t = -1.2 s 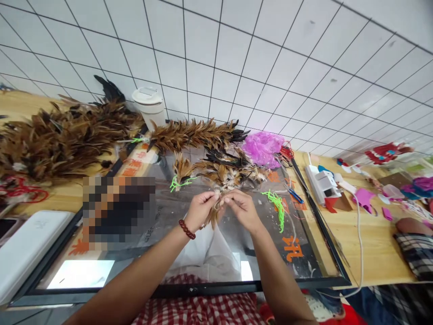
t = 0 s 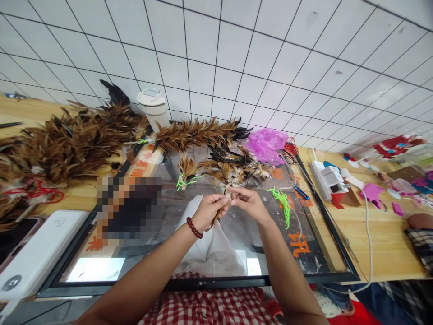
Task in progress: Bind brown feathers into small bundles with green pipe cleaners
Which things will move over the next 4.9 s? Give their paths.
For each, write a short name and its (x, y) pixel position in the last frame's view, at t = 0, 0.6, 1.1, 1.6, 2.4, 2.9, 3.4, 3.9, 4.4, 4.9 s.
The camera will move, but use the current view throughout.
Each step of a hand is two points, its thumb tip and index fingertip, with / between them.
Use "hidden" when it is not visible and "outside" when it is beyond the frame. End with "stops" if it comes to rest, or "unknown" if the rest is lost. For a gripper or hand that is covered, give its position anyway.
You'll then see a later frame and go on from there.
small bundle of brown feathers: (221, 209) (223, 207) (228, 211) (223, 207) (219, 172) (214, 159) (222, 175) (222, 175) (227, 178) (228, 179)
bunch of green pipe cleaners: (282, 202) (282, 202) (282, 202) (279, 202) (271, 203) (256, 196) stops
left hand: (231, 198)/(229, 205) (233, 197)/(231, 204) (233, 197)/(233, 206) (232, 197)/(229, 203) (228, 155)/(226, 164) (218, 146)/(218, 150) (227, 161)/(228, 165) (227, 161)/(227, 163) (233, 161)/(234, 168) (237, 169)/(238, 173)
right hand: (230, 202)/(227, 190) (232, 195)/(226, 195) (233, 194)/(231, 201) (265, 184)/(260, 182) (268, 205)/(266, 201) (238, 197)/(238, 197) (252, 159)/(251, 162) (228, 182)/(224, 179) (242, 163)/(241, 165) (244, 162)/(244, 165)

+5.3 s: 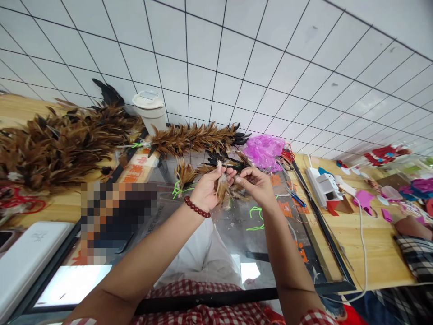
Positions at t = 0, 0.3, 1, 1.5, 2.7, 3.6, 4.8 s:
small bundle of brown feathers: (221, 184) (222, 184) (230, 185) (221, 180) stops
brown feather with white fluff: hidden hidden hidden (238, 191) (233, 181) stops
left hand: (224, 169)/(224, 170) (224, 170)/(226, 170) (235, 181)/(237, 190) (230, 169)/(229, 177) (227, 167)/(227, 171) (232, 170)/(233, 174) (229, 167)/(228, 170)
right hand: (237, 180)/(239, 179) (234, 179)/(233, 182) (241, 183)/(241, 184) (245, 191)/(244, 193) (235, 179)/(237, 179) (234, 179)/(239, 178) (236, 177)/(232, 183)

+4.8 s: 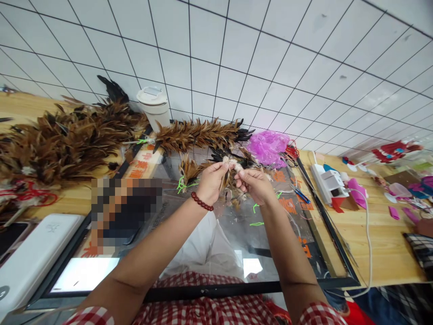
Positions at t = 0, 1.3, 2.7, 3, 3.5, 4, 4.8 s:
small bundle of brown feathers: (224, 176) (233, 184) (230, 182) (231, 183) (227, 179) (231, 184) (230, 184)
left hand: (233, 162)/(232, 165) (246, 173)/(239, 185) (238, 177)/(238, 183) (242, 174)/(238, 179) (237, 167)/(235, 171) (241, 172)/(239, 177) (240, 170)/(238, 176)
right hand: (240, 172)/(236, 178) (246, 170)/(241, 162) (246, 185)/(248, 189) (246, 174)/(242, 171) (243, 179)/(241, 180) (243, 171)/(242, 170) (244, 172)/(244, 166)

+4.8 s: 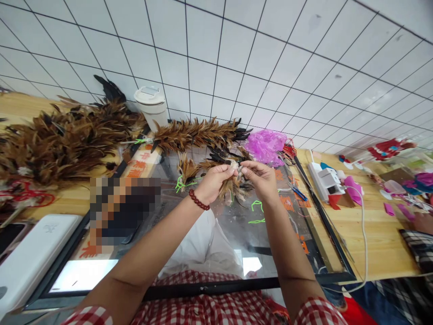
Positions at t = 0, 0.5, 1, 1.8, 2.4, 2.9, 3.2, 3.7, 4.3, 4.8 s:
small bundle of brown feathers: (228, 182) (229, 182) (231, 187) (230, 189) (223, 176) (228, 181) (228, 180) (222, 176) (222, 176) (229, 179)
left hand: (238, 169)/(236, 174) (239, 170)/(237, 175) (242, 176)/(239, 185) (243, 174)/(241, 181) (229, 162)/(228, 170) (238, 168)/(237, 174) (239, 169)/(236, 178) (229, 162)/(229, 168) (228, 163)/(229, 169) (232, 167)/(236, 173)
right hand: (242, 170)/(241, 164) (244, 169)/(244, 169) (242, 172)/(239, 175) (239, 170)/(238, 173) (233, 187)/(234, 190) (237, 171)/(238, 171) (239, 169)/(240, 167) (243, 185)/(242, 188) (244, 172)/(246, 174) (240, 179)/(244, 182)

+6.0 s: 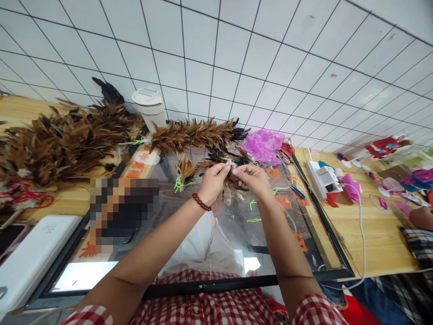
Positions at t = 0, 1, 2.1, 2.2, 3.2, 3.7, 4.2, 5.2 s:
small bundle of brown feathers: (227, 181) (228, 182) (229, 188) (230, 187) (223, 178) (222, 177) (230, 181) (233, 187)
green pipe cleaner: hidden hidden hidden hidden hidden (293, 179) (290, 176) (245, 181)
brown feather with grey fluff: (235, 175) (238, 178) (241, 185) (241, 184) hidden hidden hidden hidden
left hand: (232, 167)/(232, 171) (239, 168)/(235, 176) (244, 176)/(238, 183) (244, 176)/(240, 182) (226, 164)/(227, 169) (228, 163)/(227, 169) (238, 169)/(236, 175) (244, 174)/(242, 182)
right hand: (233, 171)/(235, 174) (232, 174)/(239, 171) (238, 174)/(238, 174) (238, 173)/(240, 174) (258, 200)/(255, 200) (306, 173)/(307, 174) (291, 172)/(293, 172) (265, 171)/(260, 164)

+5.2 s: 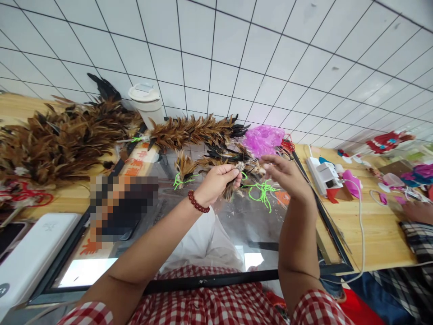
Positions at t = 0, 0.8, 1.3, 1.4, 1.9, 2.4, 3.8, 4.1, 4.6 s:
small bundle of brown feathers: (232, 183) (219, 169) (217, 168) (219, 168) (222, 174) (220, 172) (235, 183) (227, 177) (228, 177)
green pipe cleaner: (244, 177) (231, 166) (230, 166) (230, 166) (234, 172) (232, 169) (242, 181) (233, 169) (233, 168)
dark feather: hidden hidden (267, 169) (287, 159) (250, 163) hidden hidden hidden hidden
left hand: (243, 171)/(241, 179) (227, 155)/(225, 162) (226, 155)/(225, 162) (227, 155)/(225, 163) (232, 161)/(231, 169) (229, 157)/(228, 165) (245, 196)/(242, 205) (228, 167)/(229, 174) (229, 168)/(230, 176)
right hand: (264, 167)/(259, 160) (278, 186)/(274, 182) (266, 170)/(265, 171) (285, 158)/(285, 159) (251, 162)/(247, 156) (256, 175)/(254, 177) (240, 172)/(231, 174) (240, 177)/(236, 181) (236, 177)/(235, 180)

